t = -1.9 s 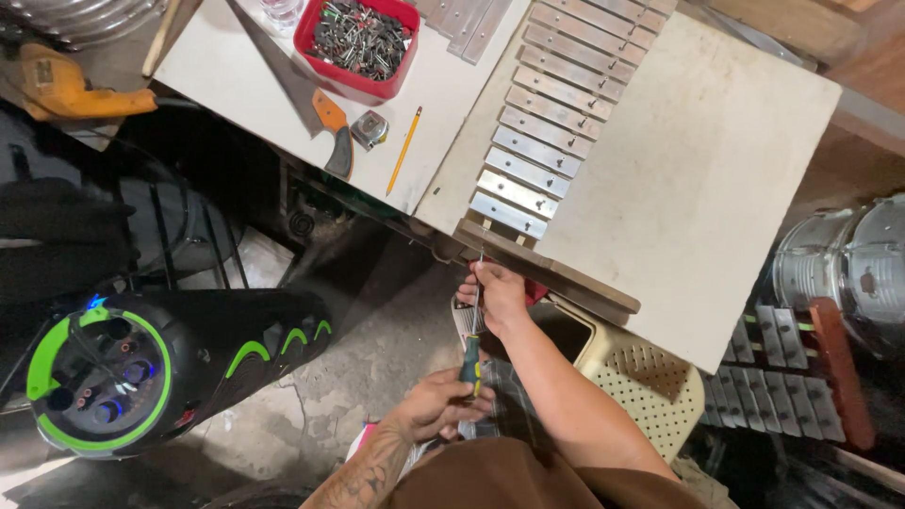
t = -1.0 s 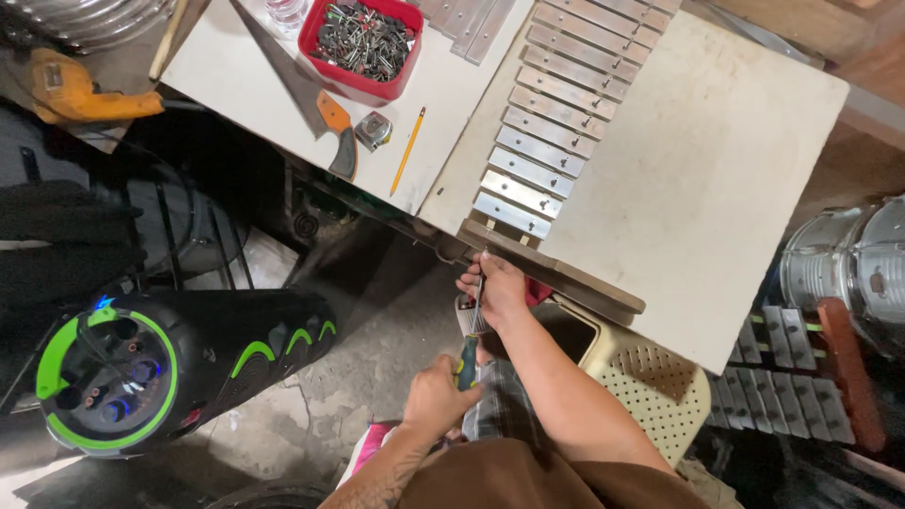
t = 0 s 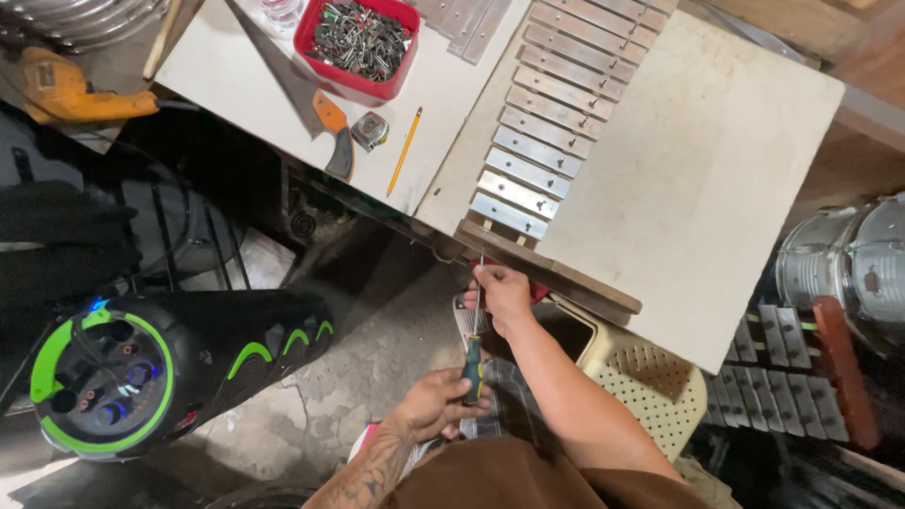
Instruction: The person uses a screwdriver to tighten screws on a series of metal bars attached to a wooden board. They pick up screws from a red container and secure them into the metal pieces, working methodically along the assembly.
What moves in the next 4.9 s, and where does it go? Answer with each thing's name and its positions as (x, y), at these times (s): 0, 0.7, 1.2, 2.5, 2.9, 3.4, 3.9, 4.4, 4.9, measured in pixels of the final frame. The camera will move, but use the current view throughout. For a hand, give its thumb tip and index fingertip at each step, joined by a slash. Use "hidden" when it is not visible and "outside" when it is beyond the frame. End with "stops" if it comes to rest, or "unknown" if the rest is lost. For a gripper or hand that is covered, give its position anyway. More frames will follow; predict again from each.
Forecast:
left hand: (473, 381)/(480, 381) (479, 382)/(460, 382) (480, 384)/(478, 387) (458, 370)/(479, 375) (481, 377)/(452, 372) (485, 386)/(459, 382) (477, 381)/(465, 377) (476, 379)/(473, 377) (482, 376)/(458, 367)
right hand: (477, 266)/(473, 278) (478, 262)/(470, 271) (480, 256)/(471, 264) (471, 265)/(470, 274) (473, 263)/(467, 271) (475, 258)/(469, 268) (476, 255)/(469, 262) (478, 251)/(470, 259) (475, 268)/(478, 288)

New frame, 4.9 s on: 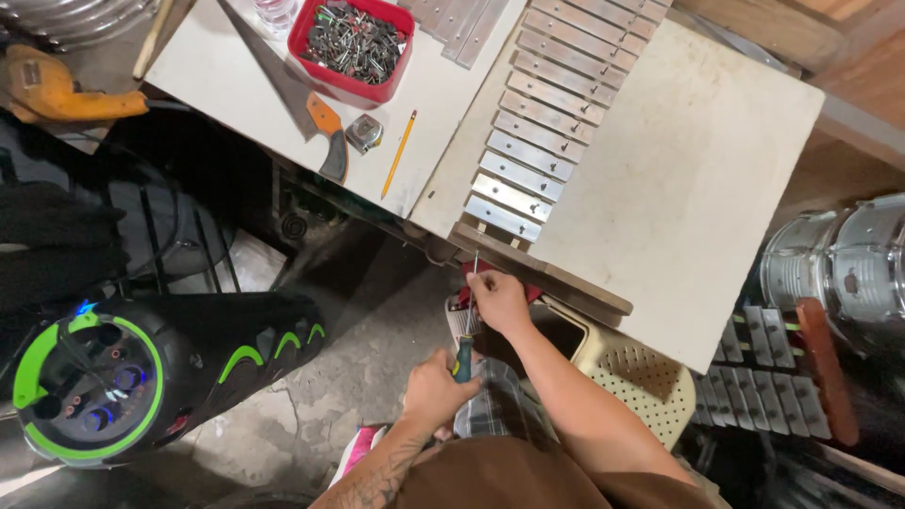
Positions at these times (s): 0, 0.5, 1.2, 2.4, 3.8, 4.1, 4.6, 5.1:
left hand: (477, 381)/(453, 373) (468, 393)/(482, 386) (472, 387)/(486, 387) (481, 386)/(476, 389) (480, 379)/(455, 375) (487, 378)/(473, 371) (483, 380)/(455, 368) (481, 384)/(467, 383)
right hand: (470, 274)/(473, 293) (472, 274)/(468, 290) (474, 268)/(467, 284) (475, 260)/(465, 273) (475, 252)/(464, 261) (472, 266)/(465, 276) (475, 261)/(465, 272) (477, 259)/(467, 267)

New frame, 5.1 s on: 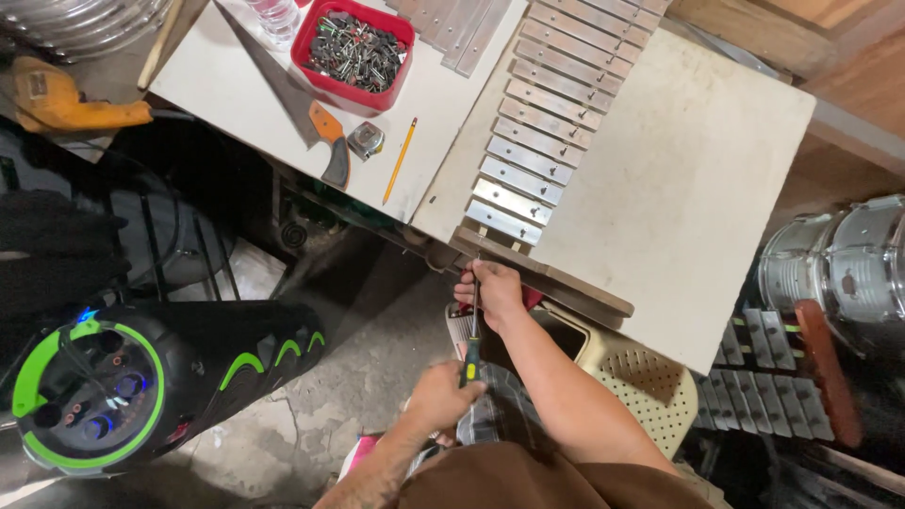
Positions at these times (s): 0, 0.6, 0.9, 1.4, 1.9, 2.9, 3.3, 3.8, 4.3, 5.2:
left hand: (483, 383)/(468, 383) (472, 381)/(485, 375) (492, 383)/(461, 347) (489, 387)/(460, 366) (482, 380)/(472, 370) (487, 384)/(466, 383) (470, 375)/(481, 379) (480, 382)/(482, 375) (485, 384)/(466, 365) (484, 377)/(464, 378)

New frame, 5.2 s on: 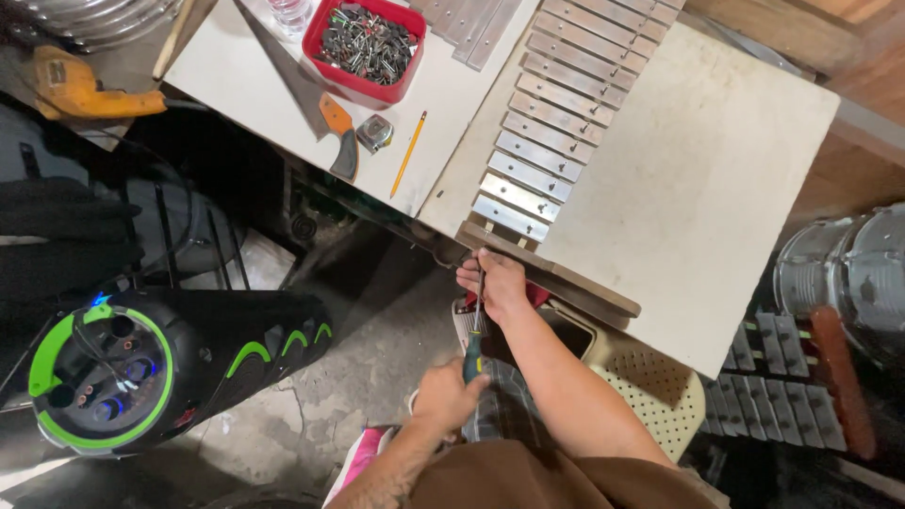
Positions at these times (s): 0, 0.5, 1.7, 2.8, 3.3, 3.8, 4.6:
right hand: (481, 251)/(471, 258) (473, 278)/(469, 283) (477, 268)/(470, 273) (480, 263)/(472, 265) (478, 258)/(470, 260) (479, 254)/(469, 258) (480, 249)/(471, 253)

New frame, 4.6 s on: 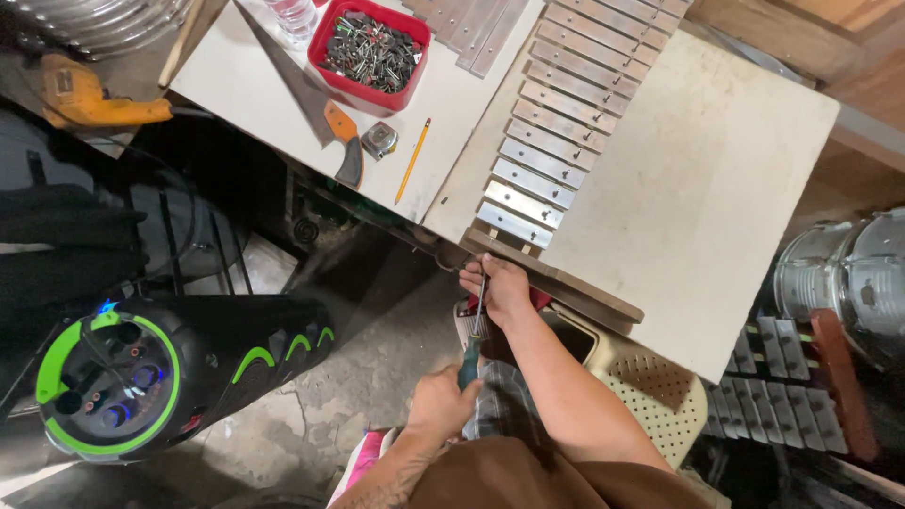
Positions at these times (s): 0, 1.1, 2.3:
cream perforated plastic stool: (636, 390) (636, 390) (623, 425)
left hand: (478, 381)/(462, 383) (484, 375)/(473, 376) (477, 375)/(483, 379)
right hand: (485, 255)/(475, 259) (538, 361)/(542, 350) (567, 479)/(601, 439)

